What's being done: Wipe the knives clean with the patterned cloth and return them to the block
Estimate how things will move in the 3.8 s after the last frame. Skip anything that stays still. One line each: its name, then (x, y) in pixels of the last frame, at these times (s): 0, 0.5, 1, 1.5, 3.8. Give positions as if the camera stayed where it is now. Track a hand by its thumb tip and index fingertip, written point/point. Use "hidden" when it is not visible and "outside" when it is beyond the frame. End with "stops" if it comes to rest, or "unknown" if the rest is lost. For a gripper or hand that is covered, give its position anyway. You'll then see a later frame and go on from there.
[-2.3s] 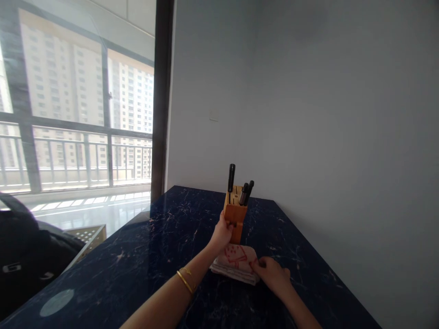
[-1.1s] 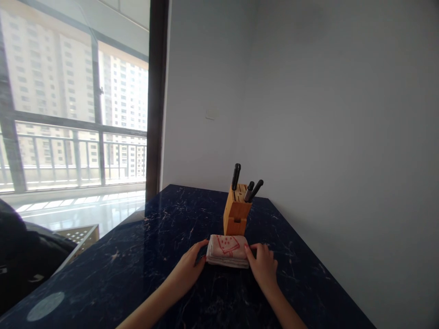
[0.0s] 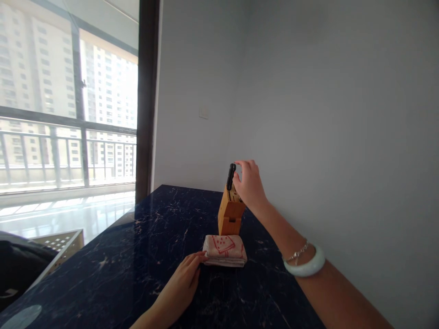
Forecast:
black-handled steel cleaver: (230, 180) (228, 180) (229, 183) (235, 191) (266, 273)
left hand: (197, 270)/(210, 258) (204, 267)/(215, 247) (239, 206)/(226, 190) (244, 220)/(228, 183) (235, 208)/(224, 180)
right hand: (236, 175)/(234, 165) (227, 173)/(228, 172) (229, 176)/(230, 171) (236, 181)/(237, 178) (305, 267)/(317, 266)

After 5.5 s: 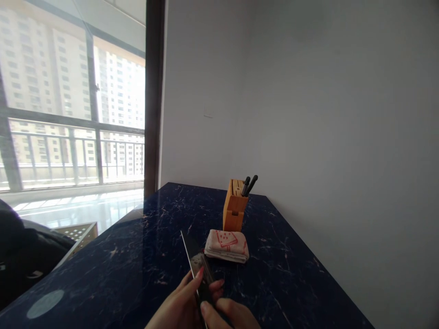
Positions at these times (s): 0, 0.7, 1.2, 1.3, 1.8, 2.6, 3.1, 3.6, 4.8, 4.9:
black-handled steel cleaver: (195, 271) (200, 232) (188, 233) (184, 234) (197, 250) (203, 256) (201, 258) (201, 260) (192, 262) (191, 261)
white cloth with red pattern: (227, 246) (224, 245) (230, 251) (239, 255) (252, 262) (238, 252) (235, 252) (237, 250) (223, 256) (223, 255)
left hand: (206, 271)/(213, 269) (196, 230)/(200, 236) (182, 237)/(186, 238) (177, 239)/(179, 243) (188, 248)/(184, 258) (200, 267)/(199, 264) (200, 271)/(200, 266) (198, 274)/(200, 266) stops

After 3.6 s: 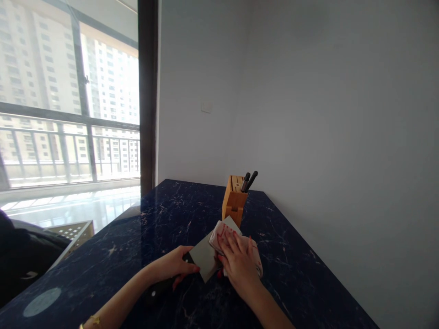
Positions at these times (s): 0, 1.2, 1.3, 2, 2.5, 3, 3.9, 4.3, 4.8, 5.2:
black-handled steel cleaver: (202, 256) (192, 258) (191, 257) (202, 257) (195, 256) (203, 258) (203, 257) (194, 260) (201, 258) (202, 256)
white cloth with red pattern: (237, 246) (224, 251) (224, 251) (238, 248) (229, 252) (241, 247) (241, 247) (228, 251) (237, 245) (236, 241)
right hand: (220, 256)/(217, 238) (198, 281)/(197, 252) (197, 283)/(196, 253) (216, 261)/(217, 240) (202, 279)/(201, 253) (224, 254)/(224, 237) (215, 258)/(220, 237) (199, 285)/(201, 251) (215, 265)/(216, 238) (215, 268)/(212, 241)

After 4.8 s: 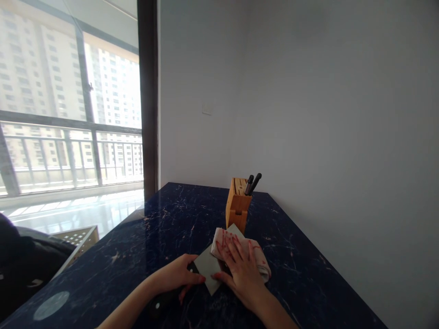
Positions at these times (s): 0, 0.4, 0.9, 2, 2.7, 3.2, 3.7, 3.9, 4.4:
black-handled steel cleaver: (206, 265) (206, 264) (209, 270) (203, 269) (205, 270) (207, 269) (208, 269) (200, 270) (195, 269)
white cloth with red pattern: (242, 251) (241, 248) (244, 248) (237, 256) (242, 255) (246, 254) (249, 256) (237, 259) (234, 260)
right hand: (220, 273)/(220, 244) (220, 276)/(216, 247) (221, 264)/(220, 239) (212, 276)/(207, 254) (215, 267)/(212, 252) (222, 258)/(218, 247) (225, 258)/(221, 244) (214, 276)/(207, 259) (211, 281)/(204, 261)

